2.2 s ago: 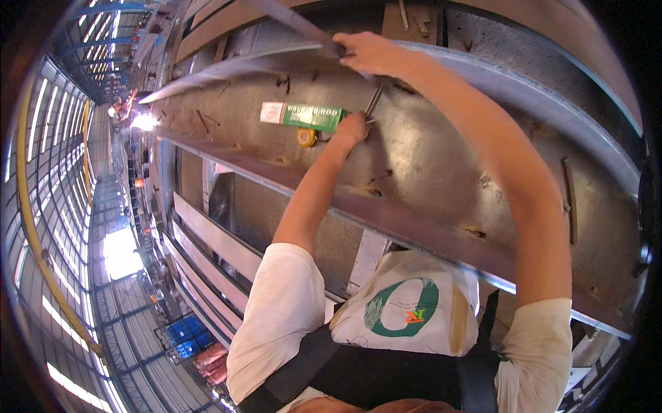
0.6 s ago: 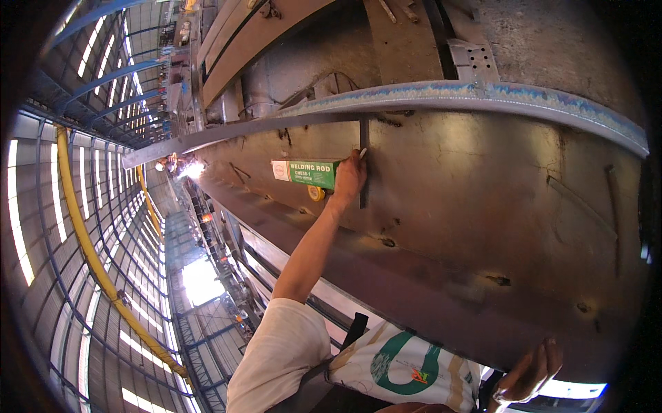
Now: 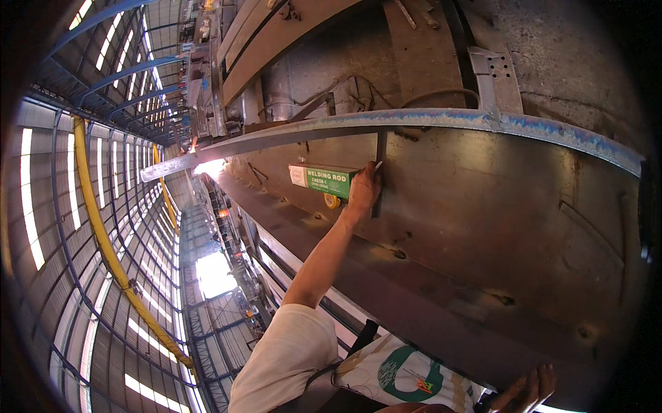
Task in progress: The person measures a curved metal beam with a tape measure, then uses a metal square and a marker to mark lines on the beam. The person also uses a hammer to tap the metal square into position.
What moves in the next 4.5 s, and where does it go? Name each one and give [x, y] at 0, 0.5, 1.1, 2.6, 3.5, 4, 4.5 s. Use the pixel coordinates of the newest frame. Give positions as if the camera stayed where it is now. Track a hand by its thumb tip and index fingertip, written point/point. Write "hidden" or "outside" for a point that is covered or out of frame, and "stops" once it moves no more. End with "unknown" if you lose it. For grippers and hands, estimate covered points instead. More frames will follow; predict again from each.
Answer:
large L-shaped metal square: [316, 134] [315, 138] [315, 137] [315, 137] [336, 91] [305, 110] [247, 259]
white chalk marker: [379, 165] [379, 166] [379, 166] [379, 166] [391, 140] [348, 170] [301, 296]
short flat steel bar: [592, 233] [592, 233] [592, 233] [592, 233] [592, 233] [633, 248] [424, 170]
left hand: [376, 175]/[375, 170] [377, 176]/[375, 168] [376, 175]/[375, 169] [378, 174]/[377, 169] [392, 154]/[388, 142] [348, 181]/[344, 176] [301, 295]/[301, 291]
right hand: [531, 378]/[541, 367] [528, 377]/[537, 367] [525, 375]/[533, 366] [522, 369]/[534, 358] [631, 256]/[639, 232] unknown

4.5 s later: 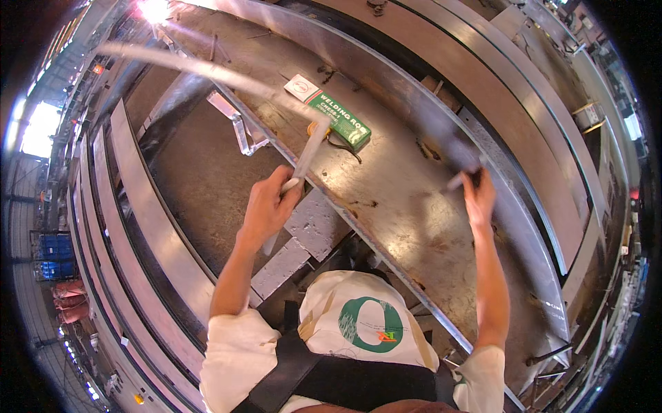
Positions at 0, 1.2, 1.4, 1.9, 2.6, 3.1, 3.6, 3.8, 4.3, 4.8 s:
large L-shaped metal square: [267, 93] [172, 200] [174, 201] [181, 193] [186, 191] [188, 187] [207, 159] [212, 162] [198, 180] [280, 104]
white chalk marker: [290, 185] [214, 260] [214, 261] [219, 255] [226, 249] [215, 243] [219, 220] [227, 223] [228, 231] [293, 215]
short flat steel bar: [463, 176] [407, 129] [407, 129] [407, 126] [407, 129] [403, 128] [405, 129] [409, 130] [414, 139] [414, 139]
left hand: [299, 183]/[293, 180] [224, 251]/[224, 253] [223, 251]/[225, 254] [231, 246]/[232, 250] [238, 240]/[239, 243] [227, 234]/[227, 234] [232, 211]/[234, 211] [240, 214]/[242, 220] [240, 221]/[243, 223] [315, 208]/[305, 204]
right hand: [467, 176]/[474, 170] [412, 119]/[423, 114] [413, 119]/[427, 115] [405, 126]/[420, 117] [404, 126]/[417, 121] [400, 125]/[413, 122] [396, 125]/[413, 120] [398, 127]/[414, 120] [414, 190]/[417, 178] [457, 237]/[457, 213]

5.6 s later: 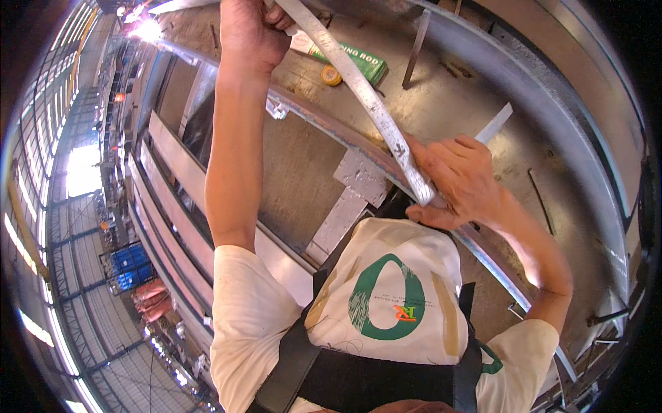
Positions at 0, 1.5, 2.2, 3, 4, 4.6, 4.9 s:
large L-shaped metal square: [378, 112] [334, 118] [331, 121] [328, 126] [315, 120] [325, 114] [371, 101]
white chalk marker: hidden [304, 140] [303, 144] hidden hidden hidden [373, 105]
left hand: outside [325, 116]/[319, 114] [320, 118]/[314, 115] [327, 130]/[320, 129] [333, 131]/[326, 130] [338, 124]/[334, 123] [389, 95]/[384, 97]
right hand: [415, 210]/[406, 134] [404, 116]/[392, 111] [402, 117]/[388, 105] [405, 115]/[390, 107] [403, 115]/[392, 110] [411, 118]/[402, 113] [441, 146]/[431, 138]

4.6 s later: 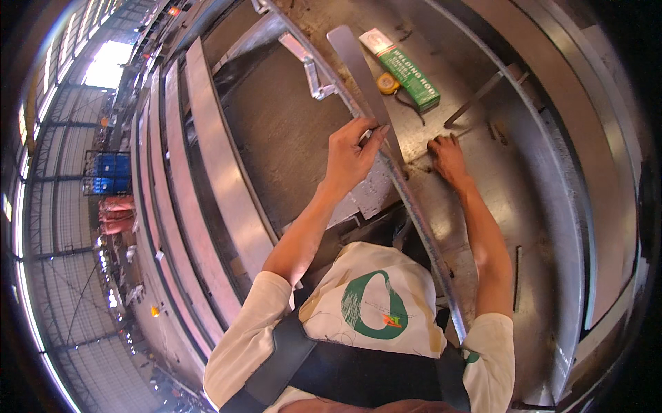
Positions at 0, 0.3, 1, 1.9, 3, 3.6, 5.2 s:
large L-shaped metal square: [381, 116] [445, 124] [542, 248] [521, 250] stops
yellow tape measure: [388, 84] [388, 84] hidden [426, 163] [354, 213] [353, 197] [334, 203]
left hand: [383, 129]/[379, 126] [440, 128]/[433, 127] [393, 88]/[388, 80] [424, 187]/[419, 145] [357, 214]/[360, 198] [352, 180]/[362, 181] [360, 187]/[358, 183]
right hand: [438, 155]/[432, 146] [455, 191]/[450, 179] [531, 244]/[526, 247] [423, 169]/[439, 143] [509, 101]/[513, 95] [521, 81]/[527, 78] [524, 102]/[525, 102]

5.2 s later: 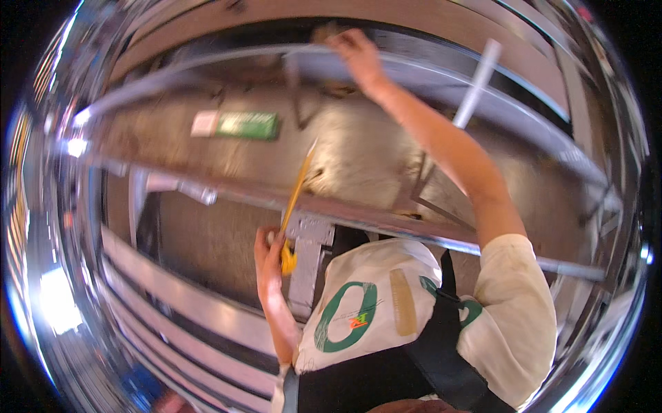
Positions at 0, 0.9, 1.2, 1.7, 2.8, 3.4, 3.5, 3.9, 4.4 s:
large L-shaped metal square: [458, 124] [458, 124] [458, 124] [458, 124] [458, 124] [455, 147] [454, 147] [480, 148] [439, 398]
white chalk marker: hidden hidden [326, 242] hidden [310, 290] [291, 306] [285, 306] [250, 287] hidden
yellow tape measure: [287, 258] [342, 247] [339, 264] [310, 256] [295, 283] [271, 309] [265, 311] [232, 287] [221, 248]
left hand: [282, 234]/[279, 231] [353, 224]/[341, 219] [345, 241]/[343, 239] [300, 239]/[308, 239] [280, 276]/[288, 273] [256, 310]/[263, 308] [251, 312]/[259, 309] [219, 287]/[225, 284] [215, 239]/[219, 239]
right hand: [330, 48]/[334, 45] [480, 205]/[482, 205] [470, 200]/[475, 198] [480, 196]/[482, 190] [482, 160]/[483, 143] [451, 143]/[444, 144] [451, 142]/[444, 145] [485, 128]/[484, 137] [446, 397]/[501, 367]

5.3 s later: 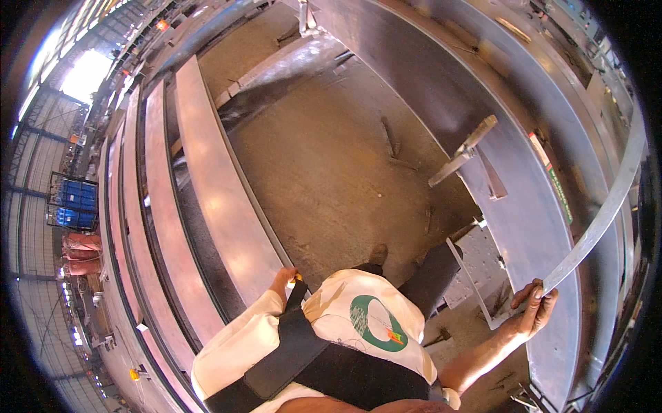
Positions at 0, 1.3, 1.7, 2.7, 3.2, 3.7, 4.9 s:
large L-shaped metal square: [543, 288] outside outside outside outside outside outside
yellow tape measure: [298, 277] [296, 92] outside [374, 14] stops
left hand: [295, 273]/[294, 272] [292, 84]/[298, 89] outside [379, 14]/[387, 15] outside outside outside
right hand: [541, 289]/[538, 282] [454, 20]/[452, 23] outside outside outside [443, 2]/[445, 2] outside

